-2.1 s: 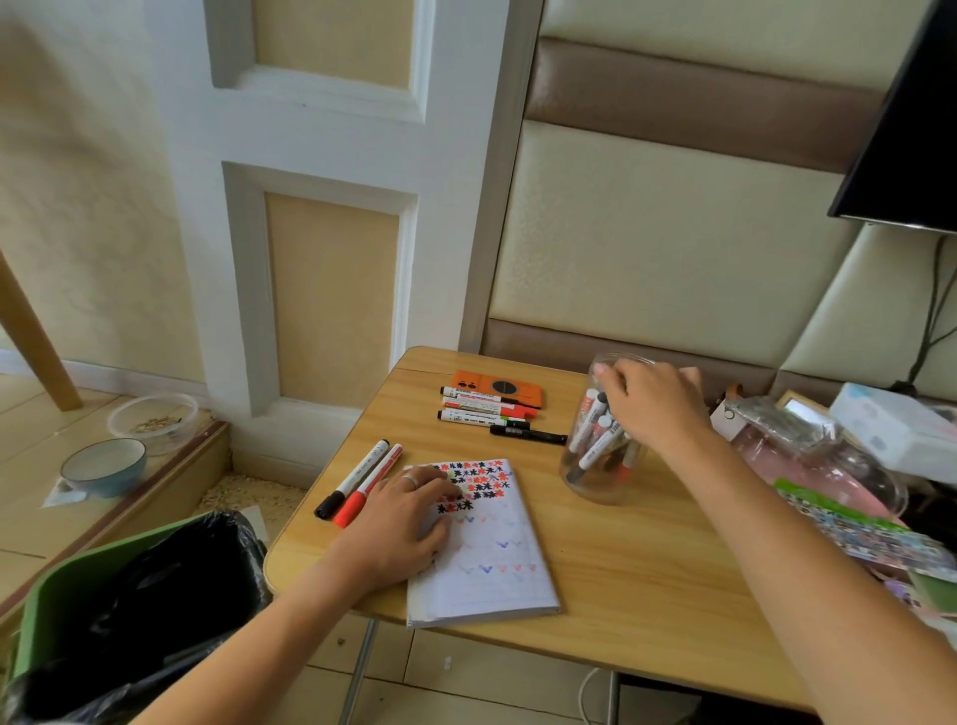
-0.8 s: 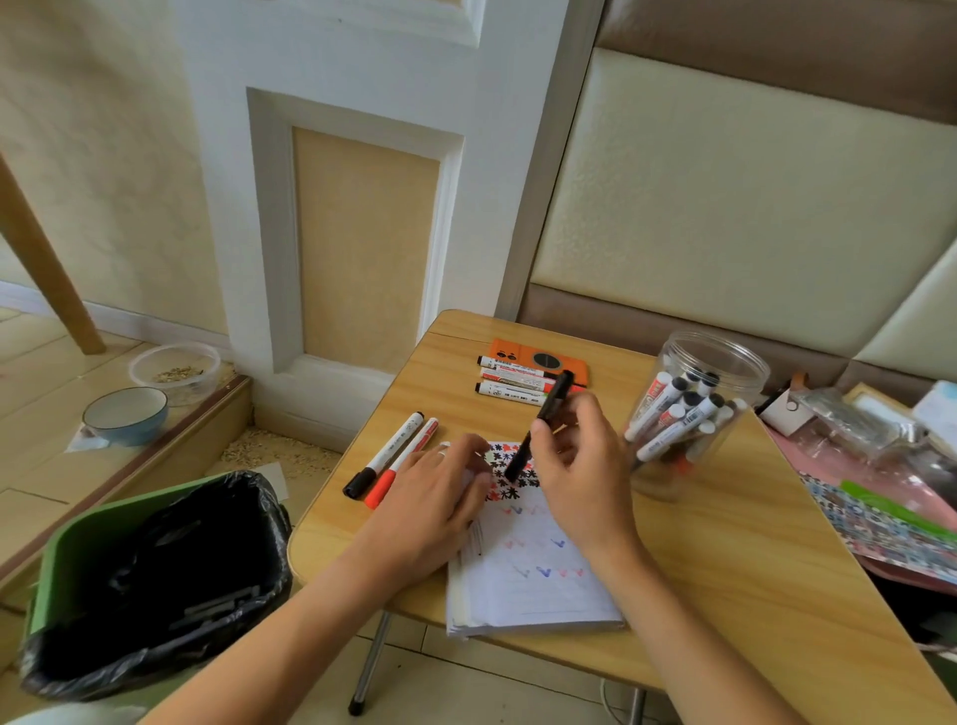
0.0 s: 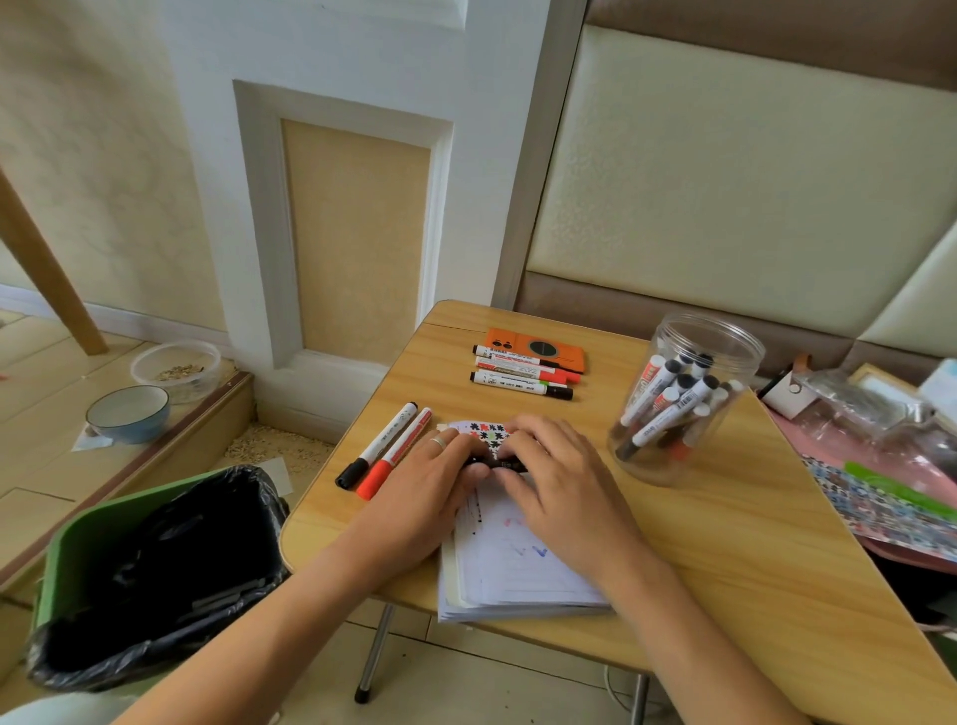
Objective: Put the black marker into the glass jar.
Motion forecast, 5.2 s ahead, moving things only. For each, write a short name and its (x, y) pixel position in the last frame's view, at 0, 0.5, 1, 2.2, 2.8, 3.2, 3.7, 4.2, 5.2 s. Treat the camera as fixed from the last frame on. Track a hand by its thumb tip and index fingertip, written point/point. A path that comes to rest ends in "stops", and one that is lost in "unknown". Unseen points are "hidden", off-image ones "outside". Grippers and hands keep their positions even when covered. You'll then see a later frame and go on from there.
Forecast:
all-black marker: (511, 465) (492, 471) (539, 451) (573, 449) (572, 448) (570, 449) (566, 448) (567, 449) (545, 453)
left hand: (484, 461)/(490, 461) (484, 468)/(475, 483) (477, 472)/(473, 464) (485, 505)/(513, 456) (486, 506)/(512, 458) (487, 506)/(511, 459) (486, 505)/(512, 458) (488, 506)/(513, 458) (474, 469)/(483, 456)
right hand: (500, 466)/(507, 456) (489, 479)/(488, 468) (538, 451)/(533, 447) (528, 455)/(535, 466) (527, 456)/(534, 467) (526, 459)/(531, 469) (524, 454)/(528, 466) (528, 453)/(533, 467) (500, 457)/(504, 460)

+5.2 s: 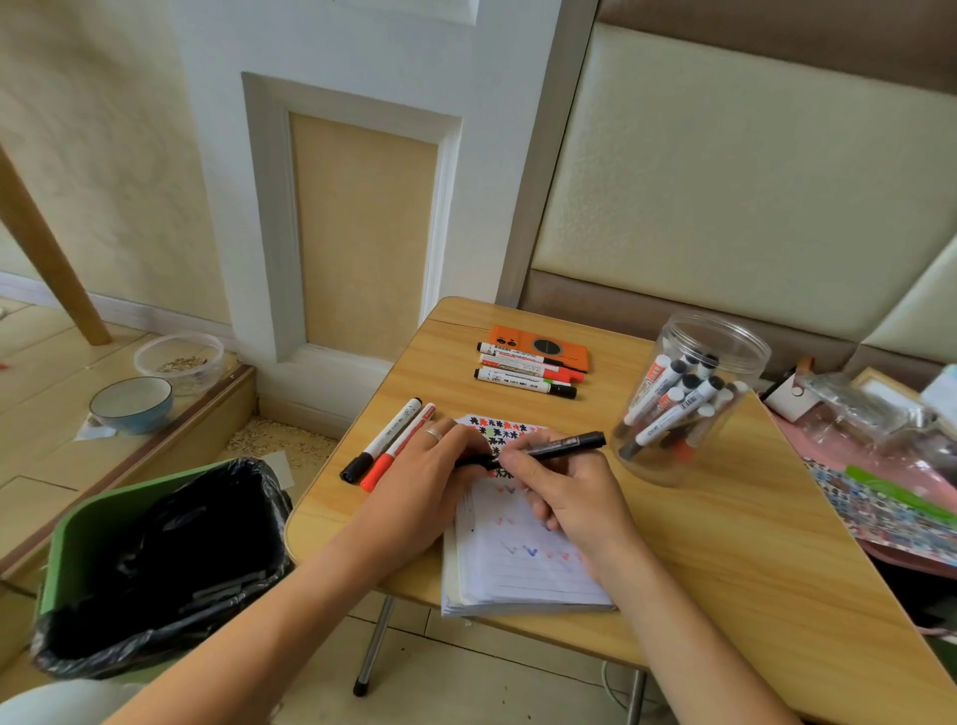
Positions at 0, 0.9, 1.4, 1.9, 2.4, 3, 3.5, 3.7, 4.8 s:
all-black marker: (550, 450) (502, 472) (504, 472) (503, 472) (588, 407) (760, 299) (689, 338) hidden hidden
left hand: (478, 465)/(488, 452) (492, 480)/(506, 449) (483, 475)/(485, 471) (483, 472)/(483, 471) (485, 480)/(493, 436) (491, 485)/(500, 456) (490, 486)/(499, 457) (488, 487)/(498, 456) (480, 477)/(494, 444)
right hand: (505, 453)/(509, 456) (502, 468)/(509, 469) (496, 474)/(499, 473) (499, 465)/(506, 479) (619, 374)/(622, 362) (805, 258)/(813, 217) (675, 329)/(686, 330) (675, 327)/(696, 365) (538, 394)/(538, 383)

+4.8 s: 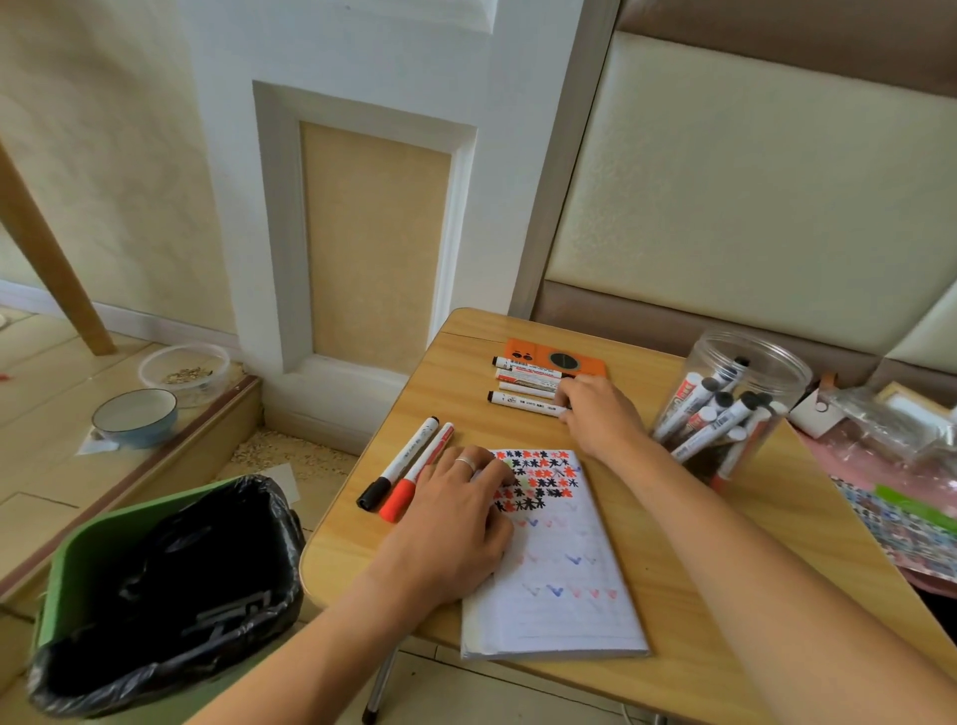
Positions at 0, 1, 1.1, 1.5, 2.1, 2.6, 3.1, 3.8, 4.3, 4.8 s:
white marker with black cap: (534, 404) (568, 466) (568, 478) (542, 502) (532, 501) (588, 470) (597, 446) (622, 474) (616, 473) (614, 472)
left hand: (504, 504)/(517, 468) (513, 487)/(508, 491) (508, 487)/(504, 490) (514, 496)/(509, 506) (506, 495)/(505, 506) (511, 514)/(509, 492) (538, 520)/(541, 461) (522, 533)/(549, 476) stops
right hand: (558, 411)/(557, 399) (590, 451)/(602, 450) (584, 467)/(589, 471) (529, 512)/(530, 496) (525, 508)/(542, 507) (588, 478)/(587, 463) (589, 475)/(578, 449) (564, 476)/(575, 488) stops

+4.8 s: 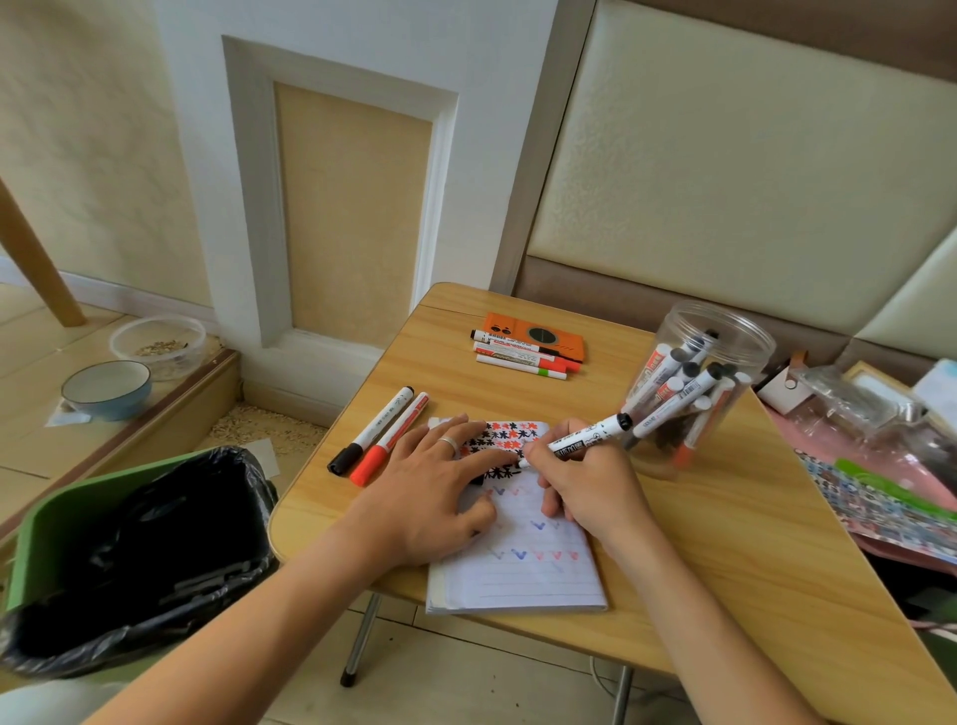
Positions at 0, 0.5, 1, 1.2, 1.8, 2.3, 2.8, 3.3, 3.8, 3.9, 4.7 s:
white marker with black cap: (583, 439) (584, 439) (587, 440) (590, 438) (582, 442) (562, 444) (529, 447) (511, 459) (508, 461) (510, 458) (814, 264)
left hand: (490, 498)/(518, 445) (491, 498)/(519, 446) (490, 497)/(519, 446) (491, 497)/(519, 444) (475, 487)/(476, 465) (480, 466)/(487, 452) (482, 453)/(482, 449) (489, 465)/(494, 447) (489, 465)/(489, 454) (489, 463)/(490, 450) (493, 480)/(501, 463)
right hand: (531, 444)/(539, 454) (531, 444)/(540, 456) (535, 449)/(543, 459) (537, 443)/(546, 453) (529, 449)/(539, 462) (502, 441)/(511, 452) (552, 426)/(554, 428) (518, 440)/(526, 456) (516, 440)/(525, 457) (521, 441)/(526, 451) (848, 236)/(865, 216)

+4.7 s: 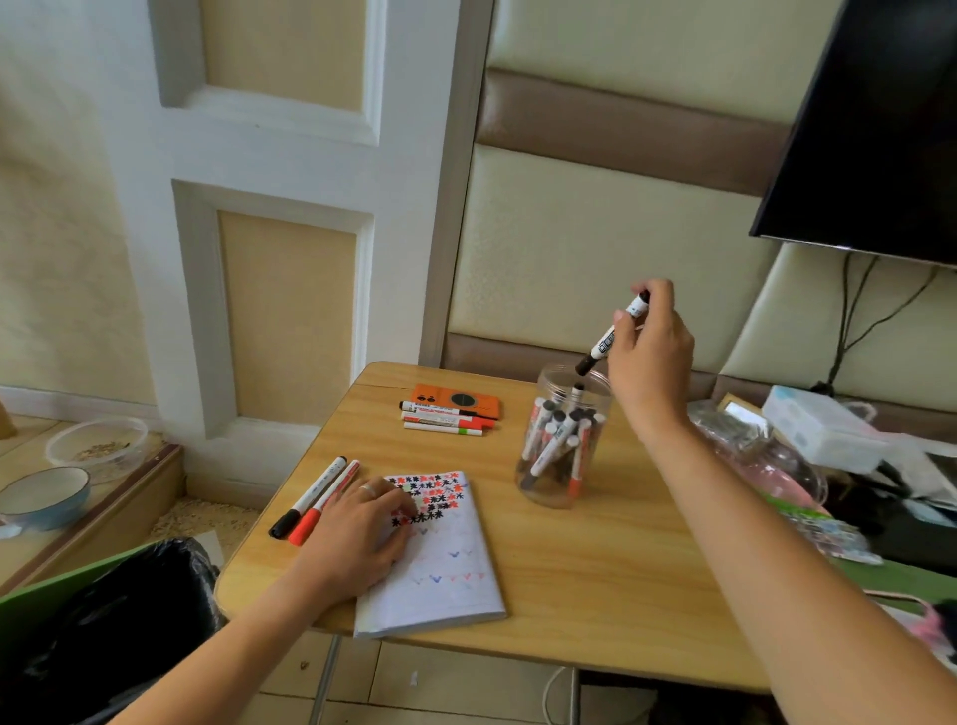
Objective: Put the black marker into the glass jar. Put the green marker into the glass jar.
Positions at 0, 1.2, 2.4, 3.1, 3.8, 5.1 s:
thin white and green marker: (443, 429) (443, 429) (438, 431) (454, 449) (429, 485) (500, 458)
left hand: (413, 524)/(420, 510) (428, 516)/(425, 496) (423, 505)/(433, 488) (414, 467)/(405, 492) (418, 480)/(413, 499) (412, 516)/(460, 488)
right hand: (627, 314)/(635, 301) (476, 444)/(465, 444) (457, 433)/(452, 427) (462, 441)/(470, 439) (421, 485)/(419, 485) (479, 453)/(477, 458)

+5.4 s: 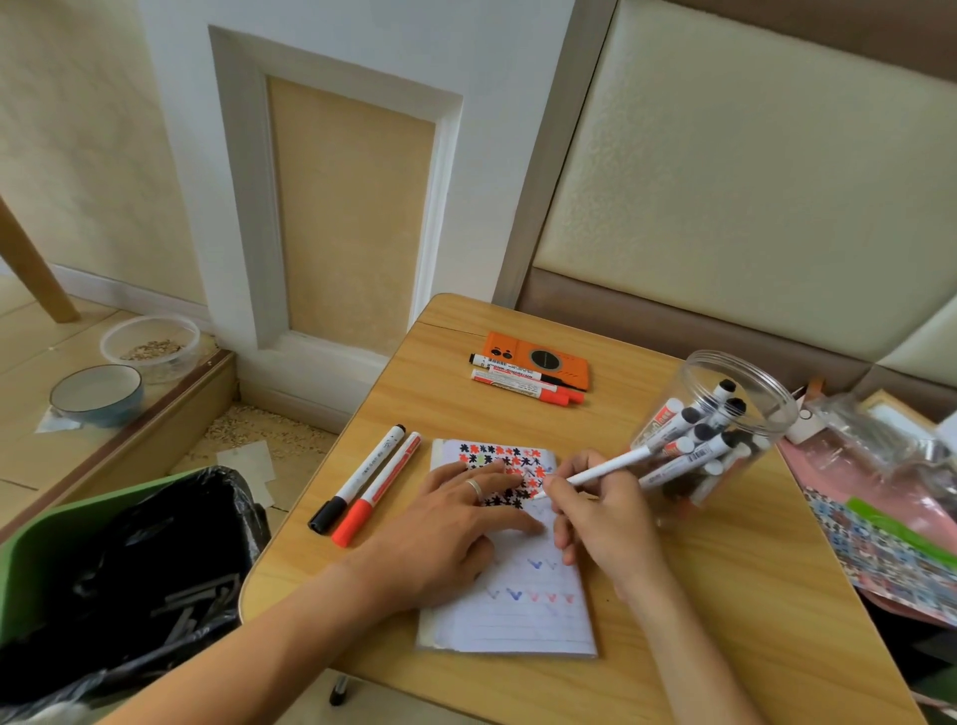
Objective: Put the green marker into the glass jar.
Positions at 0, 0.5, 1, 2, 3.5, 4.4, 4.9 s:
thin white and green marker: (601, 469) (589, 477) (588, 476) (594, 477) (573, 480) (533, 492) (516, 494)
left hand: (485, 527)/(542, 516) (487, 527)/(538, 519) (487, 530)/(537, 519) (486, 528)/(540, 518) (475, 505)/(491, 473) (503, 484)/(510, 479) (493, 491)/(492, 496)
right hand: (547, 480)/(557, 489) (539, 484)/(553, 495) (539, 483)/(553, 494) (545, 483)/(556, 493) (516, 478)/(529, 491) (531, 471)/(529, 481) (505, 497)/(511, 494)

